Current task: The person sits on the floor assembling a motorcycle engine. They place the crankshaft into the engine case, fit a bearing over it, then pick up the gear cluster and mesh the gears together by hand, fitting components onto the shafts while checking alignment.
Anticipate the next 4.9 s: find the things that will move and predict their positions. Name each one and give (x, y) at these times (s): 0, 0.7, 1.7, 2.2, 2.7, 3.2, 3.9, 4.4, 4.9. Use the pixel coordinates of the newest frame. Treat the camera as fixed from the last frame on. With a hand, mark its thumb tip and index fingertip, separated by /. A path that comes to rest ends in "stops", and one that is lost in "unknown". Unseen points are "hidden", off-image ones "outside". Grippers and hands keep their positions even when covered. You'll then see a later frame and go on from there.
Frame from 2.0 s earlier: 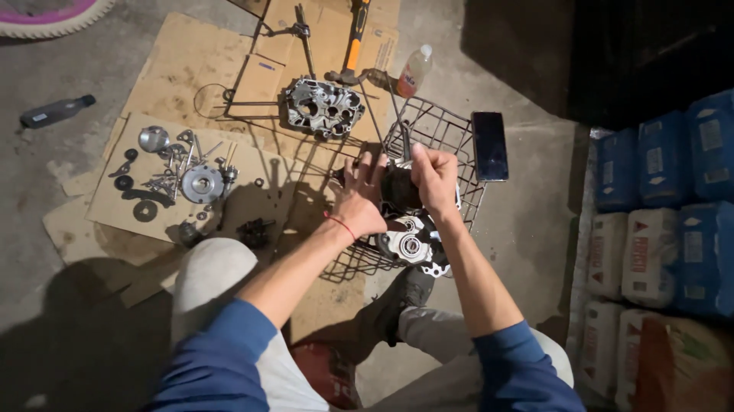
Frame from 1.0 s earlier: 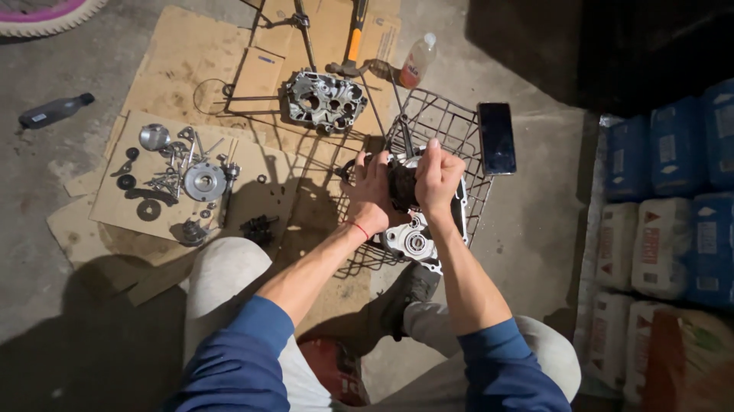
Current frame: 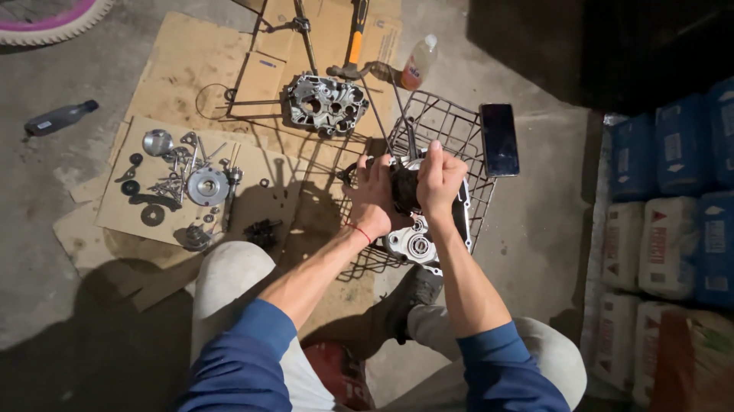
left hand: (414, 221)/(387, 159) (415, 224)/(386, 159) (416, 219)/(384, 158) (417, 217)/(385, 152) (391, 198)/(369, 143) (386, 186)/(355, 145) (388, 193)/(353, 149) (386, 183)/(354, 148) (365, 166)/(354, 148)
right hand: (437, 144)/(426, 177) (440, 147)/(427, 176) (438, 147)/(425, 177) (436, 149)/(429, 175) (457, 137)/(456, 135) (397, 127)/(397, 117) (384, 124)/(392, 122) (382, 124)/(390, 118) (383, 134)/(389, 125)

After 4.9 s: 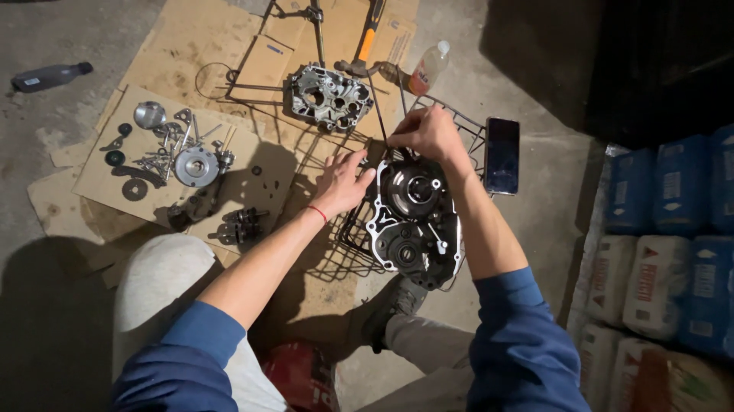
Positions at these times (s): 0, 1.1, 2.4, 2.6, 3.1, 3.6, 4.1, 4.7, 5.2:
steel crankshaft with connecting rod: (415, 188) (427, 198) (427, 201) (425, 201) (424, 202) (429, 200) (430, 199) (427, 198) (426, 193)
left hand: (372, 170)/(363, 151) (426, 159)/(426, 156) (415, 163)/(417, 145) (409, 141)/(405, 121) (420, 157)/(419, 138) (426, 135)/(420, 121) (420, 131)/(414, 122) (406, 132)/(401, 130) (202, 212)/(204, 186)
right hand: (394, 139)/(401, 131) (457, 203)/(451, 185) (450, 224)/(468, 186) (455, 223)/(477, 186) (459, 223)/(478, 185) (459, 212)/(459, 191) (458, 205)/(455, 191) (454, 210)/(452, 190) (454, 199)/(462, 177)

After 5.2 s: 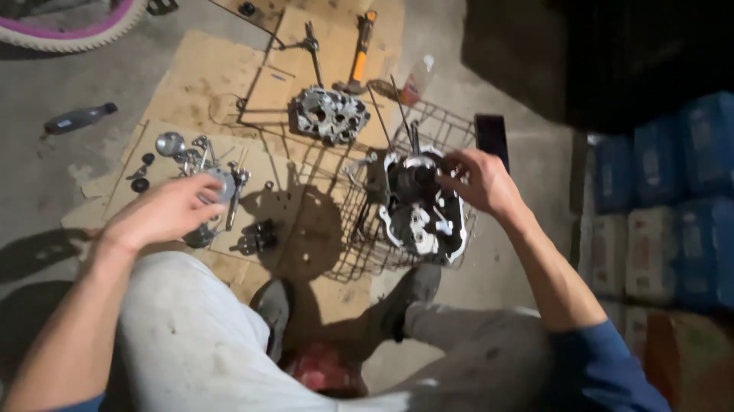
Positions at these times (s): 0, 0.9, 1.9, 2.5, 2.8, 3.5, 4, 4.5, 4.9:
left hand: (222, 211)/(221, 191) (201, 225)/(194, 214) (158, 244)/(153, 230) (171, 237)/(164, 230) (167, 235)/(160, 228) (147, 216)/(144, 207) (154, 219)/(152, 210) (120, 233)/(125, 221) (81, 224)/(97, 220)
right hand: (439, 179)/(444, 160) (435, 165)/(441, 153) (447, 174)/(457, 154) (441, 252)/(448, 241) (411, 317)/(416, 305) (397, 318)/(402, 312) (318, 317)/(321, 308) (295, 283)/(300, 276) (295, 271)/(303, 263)

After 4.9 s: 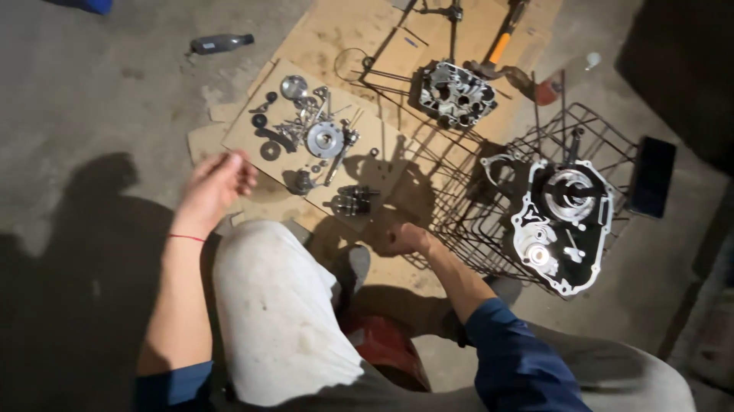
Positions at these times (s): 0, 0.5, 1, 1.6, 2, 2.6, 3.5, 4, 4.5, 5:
slim transmission shaft with small gears: (354, 192) (354, 192) (360, 193) (362, 175) (355, 139) (386, 160) (459, 263) (397, 202) (392, 203) (381, 204)
left hand: (237, 161)/(248, 161) (329, 217)/(328, 219) (340, 205)/(342, 201) (344, 190)/(344, 187) (326, 147)/(328, 142) (335, 137)/(350, 122) (395, 285)/(464, 206) (348, 152)/(408, 148) (355, 158)/(404, 147) (345, 160)/(390, 158)
right hand: (384, 251)/(390, 245) (379, 230)/(383, 220) (379, 206)/(383, 200) (384, 192)/(384, 190) (381, 163)/(376, 157) (425, 174)/(418, 159) (505, 207)/(485, 205) (437, 224)/(422, 218) (422, 225)/(420, 221) (433, 214)/(431, 184)

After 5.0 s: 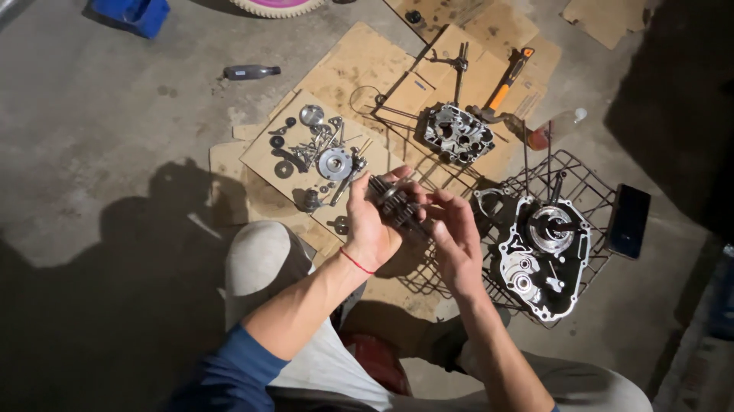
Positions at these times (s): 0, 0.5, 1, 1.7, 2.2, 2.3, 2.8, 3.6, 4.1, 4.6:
slim transmission shaft with small gears: (396, 203) (403, 194) (425, 193) (403, 182) (406, 187) (409, 188) (422, 187) (430, 187) (426, 187) (423, 194)
left hand: (365, 170)/(405, 171) (363, 170)/(412, 161) (379, 175)/(433, 151) (355, 158)/(422, 164) (363, 153)/(438, 162) (365, 155)/(440, 161) (379, 160)/(448, 161) (386, 158)/(455, 165) (380, 160)/(451, 163) (376, 153)/(454, 164)
right hand: (439, 222)/(439, 196) (448, 209)/(456, 203) (467, 203)/(473, 196) (444, 204)/(453, 197) (445, 209)/(452, 201) (447, 209)/(454, 201) (468, 209)/(469, 197) (449, 262)/(464, 223) (441, 267)/(460, 227) (454, 267)/(477, 243)

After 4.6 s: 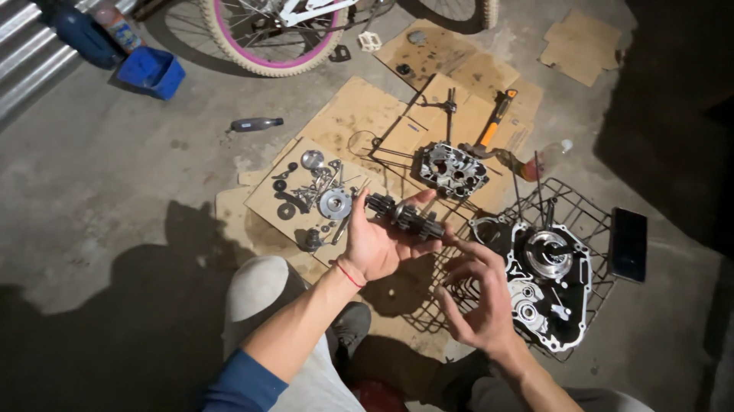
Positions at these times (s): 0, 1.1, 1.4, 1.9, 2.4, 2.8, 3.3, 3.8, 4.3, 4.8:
slim transmission shaft with small gears: (406, 219) (343, 159) (332, 151) (343, 153) (363, 161) (409, 203) (415, 211) (441, 223) (464, 251) (459, 213)
transmission shaft with large dark gears: hidden (357, 270) (366, 265) (383, 255) (408, 240) (458, 288) (472, 281) (468, 273) (487, 277) (476, 251)
left hand: (361, 184)/(433, 191) (299, 133)/(374, 134) (281, 128)/(359, 121) (296, 131)/(368, 128) (313, 138)/(387, 130) (360, 167)/(440, 170) (379, 188)/(443, 196) (406, 203)/(457, 204) (461, 288)/(468, 206) (404, 198)/(477, 177)
right hand: (440, 286)/(458, 260) (346, 279)/(373, 266) (345, 263)/(371, 253) (353, 267)/(378, 255) (386, 260)/(434, 215) (434, 303)/(493, 237) (455, 305)/(477, 254) (448, 309)/(482, 246) (454, 319)/(506, 240) (435, 276)/(516, 222)

